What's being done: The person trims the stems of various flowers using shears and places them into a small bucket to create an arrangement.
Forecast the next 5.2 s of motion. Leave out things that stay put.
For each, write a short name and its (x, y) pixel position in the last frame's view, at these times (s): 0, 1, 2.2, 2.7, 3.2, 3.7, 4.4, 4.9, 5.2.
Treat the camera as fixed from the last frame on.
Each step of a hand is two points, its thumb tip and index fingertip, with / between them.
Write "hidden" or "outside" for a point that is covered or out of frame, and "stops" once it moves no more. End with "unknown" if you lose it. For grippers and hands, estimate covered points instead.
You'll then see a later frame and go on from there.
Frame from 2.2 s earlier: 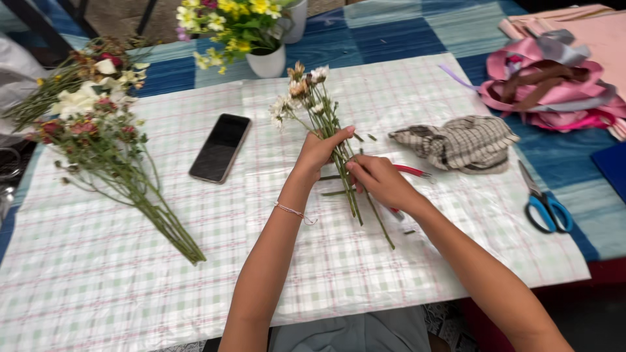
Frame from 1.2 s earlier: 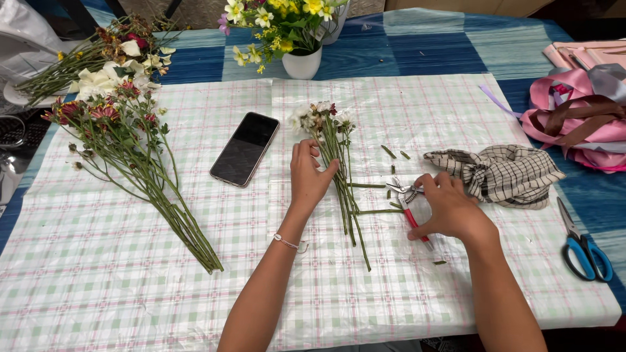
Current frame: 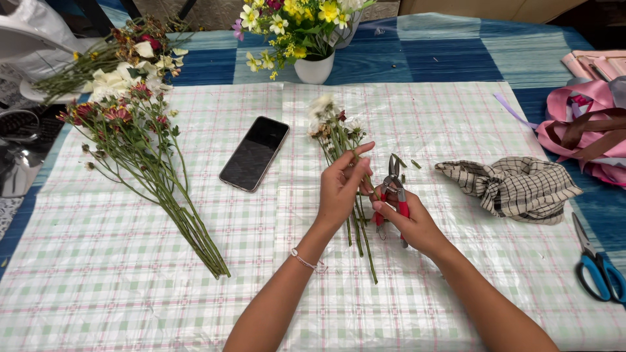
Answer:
red-handled pruning shears: (393, 190) (401, 184) (400, 183) (407, 181) (409, 180) (405, 183) (411, 178) stops
white daisy stem: (344, 152) (380, 150) (378, 152) (386, 157) (388, 158) (386, 158) (379, 153) (385, 154) (355, 156)
left hand: (366, 161)/(371, 144) (373, 175)/(385, 154) (368, 177)/(379, 157) (374, 181)/(384, 160) (376, 182)/(387, 163) (374, 180)/(380, 165) (368, 176)/(378, 159) (376, 173)/(392, 164) (357, 160)/(365, 152)
right hand: (373, 204)/(369, 199) (392, 197)/(410, 182) (391, 196)/(402, 186) (397, 192)/(414, 178) (397, 191)/(416, 178) (395, 198)/(410, 182) (400, 191)/(417, 178) (401, 188)/(420, 182) (398, 188)/(413, 185)

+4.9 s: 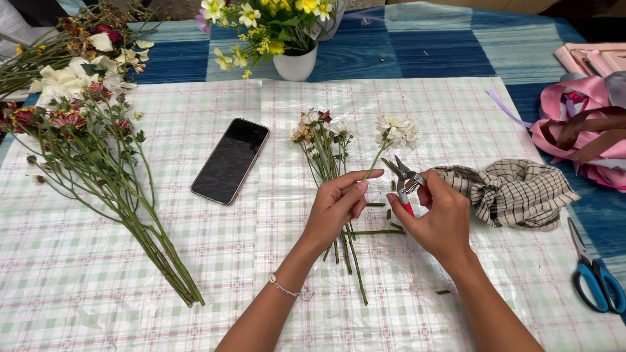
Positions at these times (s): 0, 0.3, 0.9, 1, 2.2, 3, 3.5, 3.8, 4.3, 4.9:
red-handled pruning shears: (409, 185) (409, 187) (406, 196) (411, 195) (388, 223) (389, 217) (391, 200) (386, 204) (389, 200) (377, 202)
white daisy stem: (375, 162) (342, 164) (310, 152) (308, 159) (298, 154) (295, 153) (344, 172) (352, 162) (349, 158) (328, 161)
left hand: (365, 184)/(382, 172) (344, 169)/(353, 160) (323, 160)/(322, 146) (359, 177)/(353, 167) (342, 168)/(338, 165) (339, 167)/(335, 161) (370, 203)/(375, 192) (374, 202)/(377, 177) (352, 172)/(355, 179) (343, 166)/(351, 179)
right hand: (393, 197)/(413, 191) (389, 197)/(406, 194) (383, 210)/(389, 196) (385, 207)/(394, 195) (377, 240)/(380, 237) (374, 227)/(380, 229) (368, 219)/(371, 206) (370, 222)/(371, 209) (368, 215)/(372, 202) (360, 221)/(365, 207)

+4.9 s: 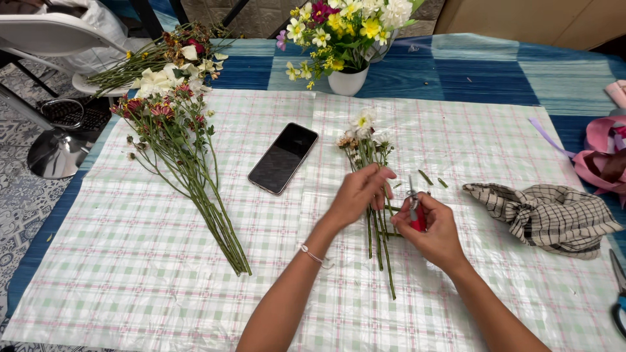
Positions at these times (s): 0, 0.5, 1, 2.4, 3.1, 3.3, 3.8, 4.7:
red-handled pruning shears: (415, 206) (429, 206) (427, 206) (440, 212) stops
black smartphone: (284, 158) (284, 158) (284, 158) (284, 159) (576, 229) outside outside outside
white daisy stem: (373, 164) (324, 144) (286, 151) (250, 138) (622, 214) outside outside (368, 165)
left hand: (387, 170)/(392, 183) (340, 152)/(332, 165) (306, 146)/(305, 161) (254, 151)/(263, 153) (572, 221)/(568, 242) (620, 251)/outside (625, 266)/outside (376, 172)/(378, 168)
right hand: (395, 224)/(401, 212) (410, 213)/(445, 197) (415, 209)/(451, 201) (278, 156)/(299, 160) (559, 227)/(551, 220) outside outside (426, 232)/(453, 205)

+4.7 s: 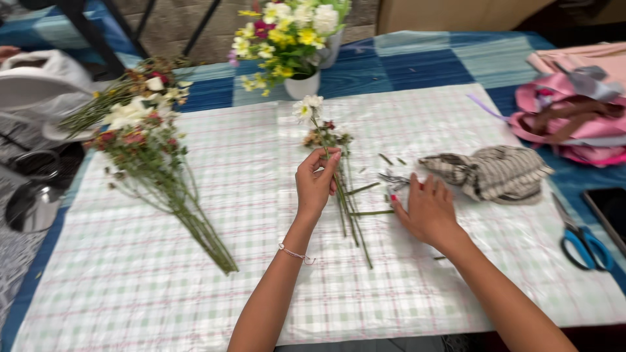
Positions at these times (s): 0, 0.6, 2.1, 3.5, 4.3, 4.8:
red-handled pruning shears: (401, 186) (356, 178) (355, 170) (341, 182) stops
white daisy stem: (324, 145) (262, 167) (242, 178) stops
left hand: (337, 155)/(339, 152) (276, 173)/(269, 174) (317, 179)/(313, 156) (315, 183)/(308, 167) stops
right hand: (395, 205)/(415, 177) (346, 192)/(364, 173) (350, 186)/(356, 167) (342, 196)/(351, 183) stops

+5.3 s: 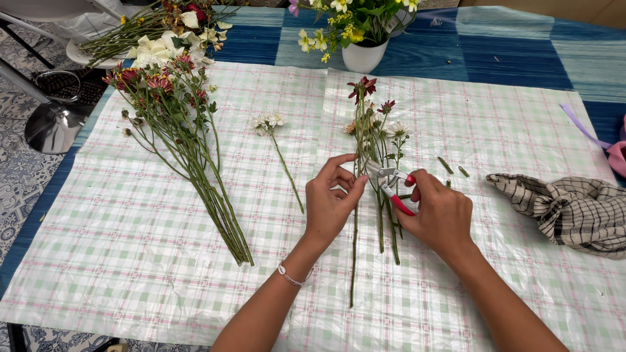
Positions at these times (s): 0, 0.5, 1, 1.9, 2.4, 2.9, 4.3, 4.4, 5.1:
red-handled pruning shears: (392, 184) (394, 183) (391, 185) (395, 185) (394, 184) (394, 183) (392, 202) (392, 202) (388, 205)
dark red flower stem: (358, 178) (357, 175) (357, 170) (359, 169) (355, 171) (359, 173) (251, 150) (254, 151) (265, 136)
left hand: (363, 178)/(354, 158) (364, 179)/(357, 168) (357, 181)/(355, 174) (358, 179)/(356, 173) (360, 180)/(355, 171) (364, 183)/(358, 173) (263, 149)/(263, 143) (268, 149)/(268, 145) (345, 163)/(339, 160)
right hand: (394, 201)/(410, 187) (399, 198)/(410, 178) (402, 199)/(408, 174) (406, 198)/(410, 179) (405, 196)/(409, 176) (407, 199)/(412, 181) (383, 215)/(393, 236) (382, 216)/(391, 233) (380, 226)/(386, 229)

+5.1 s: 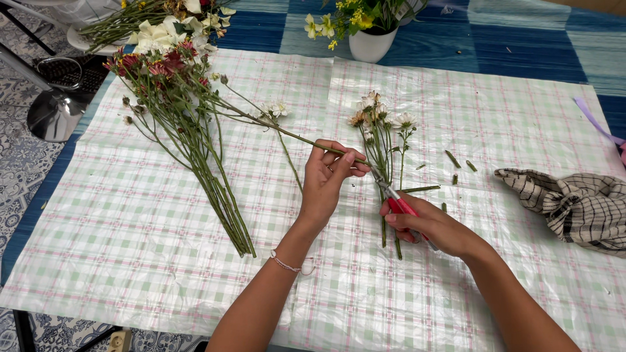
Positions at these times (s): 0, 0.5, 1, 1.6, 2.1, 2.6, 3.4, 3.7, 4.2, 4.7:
red-handled pruning shears: (394, 198) (395, 200) (395, 198) (411, 190) (424, 188) (407, 196) (396, 195) (391, 202) (386, 211) (388, 205)
dark red flower stem: (269, 125) (270, 126) (271, 127) (278, 122) (322, 112) (313, 132) (271, 127) (260, 132) (259, 132) (275, 128)
left hand: (351, 154)/(344, 152) (350, 155)/(344, 153) (355, 155)/(350, 155) (356, 157)/(350, 156) (389, 184)/(383, 179) (343, 150)/(350, 150) (308, 142)/(306, 143) (297, 141)/(297, 142) (293, 139)/(291, 141) (323, 146)/(317, 141)
right hand: (385, 219)/(391, 223) (384, 218)/(388, 221) (387, 216)/(393, 222) (397, 208)/(399, 208) (394, 197)/(412, 188) (385, 215)/(396, 202) (388, 208)/(380, 219) (385, 224)/(384, 244) (386, 240)/(381, 249) (379, 228)/(387, 235)

